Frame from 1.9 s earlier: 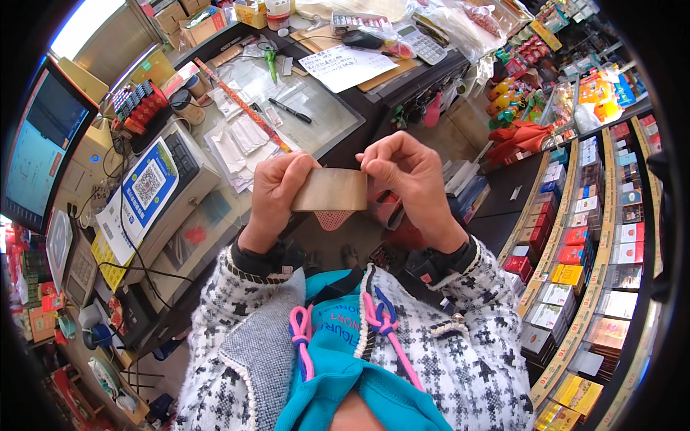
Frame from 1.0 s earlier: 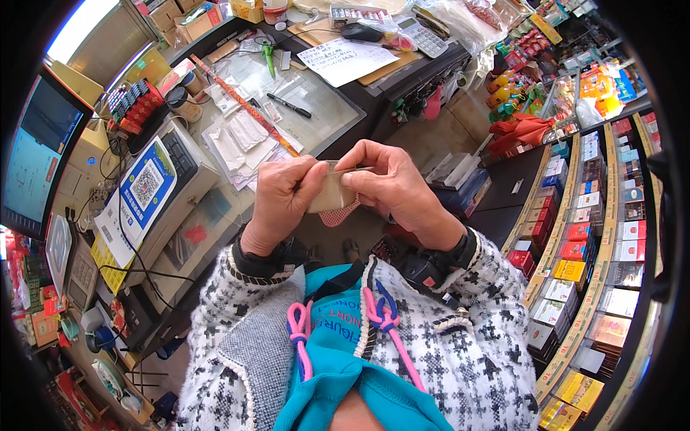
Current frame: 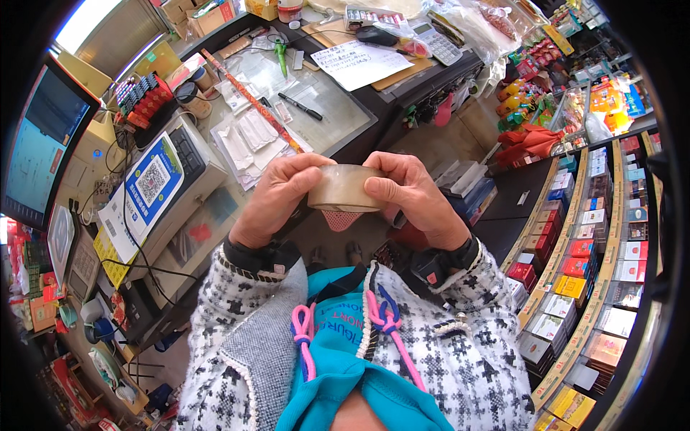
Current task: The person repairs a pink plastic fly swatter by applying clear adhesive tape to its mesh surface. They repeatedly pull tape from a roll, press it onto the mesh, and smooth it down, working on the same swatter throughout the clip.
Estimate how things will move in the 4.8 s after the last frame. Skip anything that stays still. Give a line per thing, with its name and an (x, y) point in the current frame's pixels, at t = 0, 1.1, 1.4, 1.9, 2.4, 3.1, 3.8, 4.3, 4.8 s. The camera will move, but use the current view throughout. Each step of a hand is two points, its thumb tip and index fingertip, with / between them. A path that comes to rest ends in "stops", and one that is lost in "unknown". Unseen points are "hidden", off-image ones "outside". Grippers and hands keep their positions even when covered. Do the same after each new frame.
roll of clear tape: (345, 187) (355, 204) (354, 204) (347, 201) (339, 209) (350, 220) stops
left hand: (318, 165)/(334, 174) (338, 192)/(349, 195) (333, 190)/(348, 196) (333, 192)/(341, 194) (296, 199)/(314, 188) (328, 212)/(334, 212) (330, 217)/(330, 216) (324, 210)/(331, 210) (337, 210)/(339, 211)
right hand: (366, 186)/(360, 188) (368, 196)/(364, 200) (366, 194)/(362, 198) (363, 187)/(355, 192) (368, 204)/(347, 195) (351, 192)/(341, 195) (355, 210)/(344, 202) (372, 211)/(351, 196) (356, 201)/(342, 183)

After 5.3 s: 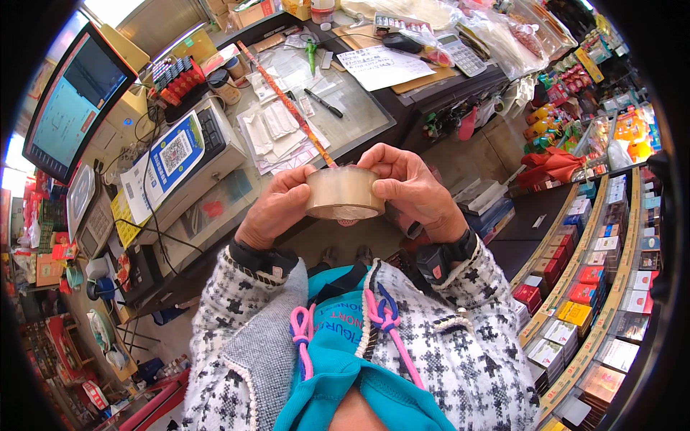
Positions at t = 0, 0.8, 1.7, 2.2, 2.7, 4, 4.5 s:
roll of clear tape: (345, 193) (322, 192) (309, 201) (291, 222) (290, 226) (293, 215) (290, 214)
left hand: (308, 183)/(320, 183) (287, 149)/(311, 154) (296, 204)/(304, 169) (282, 231)/(290, 187) (283, 235)/(288, 189) (292, 232)/(286, 180) (292, 231)/(283, 177)
right hand: (372, 184)/(359, 165) (346, 191)/(339, 181) (324, 186)/(319, 180) (321, 225)/(317, 209) (322, 232)/(319, 215) (327, 223)/(325, 202) (321, 215)/(322, 201)

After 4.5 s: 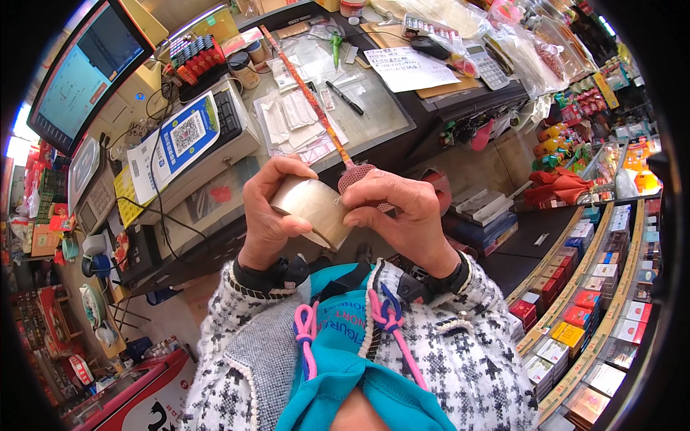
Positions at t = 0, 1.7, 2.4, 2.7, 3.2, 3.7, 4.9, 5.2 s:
roll of clear tape: (313, 212) (297, 163) (317, 161) (322, 163) (317, 159) (332, 164) (327, 194) (363, 200)
left hand: (315, 232)/(306, 173) (333, 184)/(319, 178) (347, 188)/(334, 178) (349, 184)/(332, 178) (349, 182)/(330, 176) (350, 189)/(337, 179) (284, 190)/(305, 185) (356, 192)/(352, 195)
right hand: (344, 217)/(348, 203) (342, 173)/(341, 165) (358, 171)/(360, 167) (353, 162)/(354, 157) (348, 160)/(354, 157) (355, 154)/(360, 155) (426, 143)/(419, 152) (396, 157)/(394, 171)

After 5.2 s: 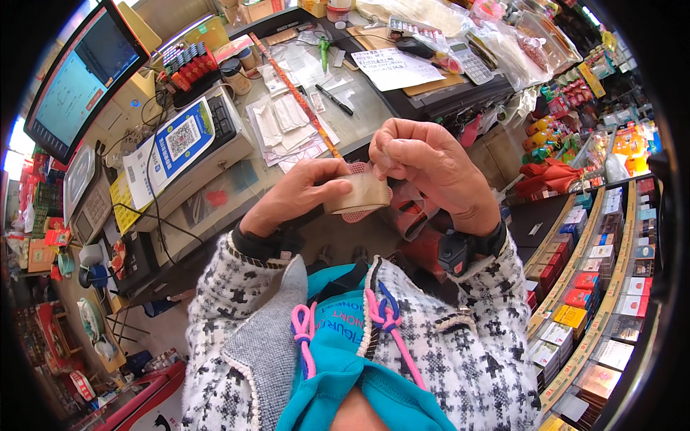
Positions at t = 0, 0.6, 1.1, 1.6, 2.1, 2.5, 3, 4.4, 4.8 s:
roll of clear tape: (357, 193) (337, 173) (324, 162) (329, 176) (343, 140) (313, 141) (322, 153) (311, 139) (321, 133)
strip of clear tape: (388, 157) (407, 152) (417, 138) (425, 143) (365, 98) (323, 93) (308, 95) (300, 65) (303, 64)
left hand: (350, 185)/(346, 189) (326, 154)/(326, 165) (278, 148)/(302, 148) (312, 198)/(311, 162) (311, 158)/(316, 139) (297, 140)/(300, 123) (318, 125)/(302, 119) (301, 71)/(302, 71) (293, 79)/(290, 67)
right hand: (386, 144)/(386, 158) (477, 126)/(470, 138) (516, 118)/(509, 127) (519, 113)/(514, 124) (420, 51)/(413, 71) (340, 49)/(342, 66) (313, 61)/(315, 77) (295, 43)/(296, 41) (307, 40)/(309, 39)

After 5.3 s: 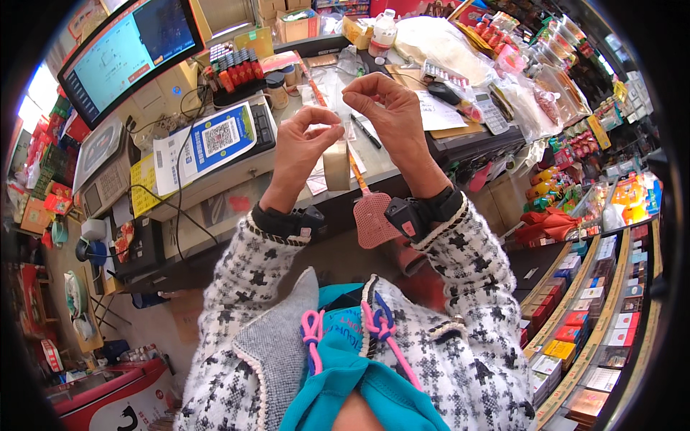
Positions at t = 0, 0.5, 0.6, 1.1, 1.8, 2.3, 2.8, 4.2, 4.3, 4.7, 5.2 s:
strip of clear tape: (344, 114) (335, 124) (334, 123) (336, 117) (339, 134) (349, 140) (350, 132) (365, 113) (366, 110) (380, 106) (348, 152)
left hand: (341, 129)/(336, 121) (333, 136)/(329, 129) (329, 137)/(325, 124) (324, 105)/(327, 100) (335, 137)/(346, 134) (341, 128)/(346, 127) (342, 121)/(345, 118) (349, 129)/(349, 123) (348, 129)/(348, 123) (328, 123)/(326, 117) (292, 119)/(284, 119)
right hand: (344, 98)/(345, 94) (339, 112)/(337, 108) (340, 116)/(339, 112) (342, 129)/(340, 125) (345, 130)/(342, 128) (377, 115)/(375, 99) (351, 135)/(353, 130) (385, 112)/(382, 107) (391, 105)/(388, 101) (430, 90)/(431, 87) (405, 171)/(409, 171)

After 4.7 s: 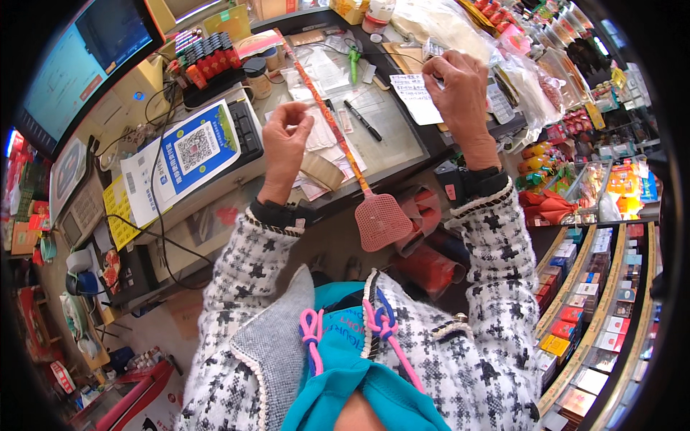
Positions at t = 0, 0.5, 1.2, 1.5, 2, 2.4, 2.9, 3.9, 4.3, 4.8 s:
strip of clear tape: (369, 95) (334, 144) (353, 190) (349, 194) (350, 187) (349, 192) (351, 198) stops
left hand: (311, 115)/(309, 110) (271, 112)/(262, 112) (331, 207)/(326, 197) (335, 209)/(328, 196) (346, 194)/(348, 196) (340, 191)/(346, 195) (345, 196)/(347, 198) (349, 201)/(348, 202) stops
right hand: (424, 76)/(425, 72) (397, 162)/(401, 161) (376, 187)/(379, 184) (367, 192)/(370, 188) (360, 184)/(360, 179) (363, 190)/(364, 187) (364, 197)/(367, 195) (374, 194)/(377, 192) (370, 203)/(369, 200) (362, 198)/(364, 195)

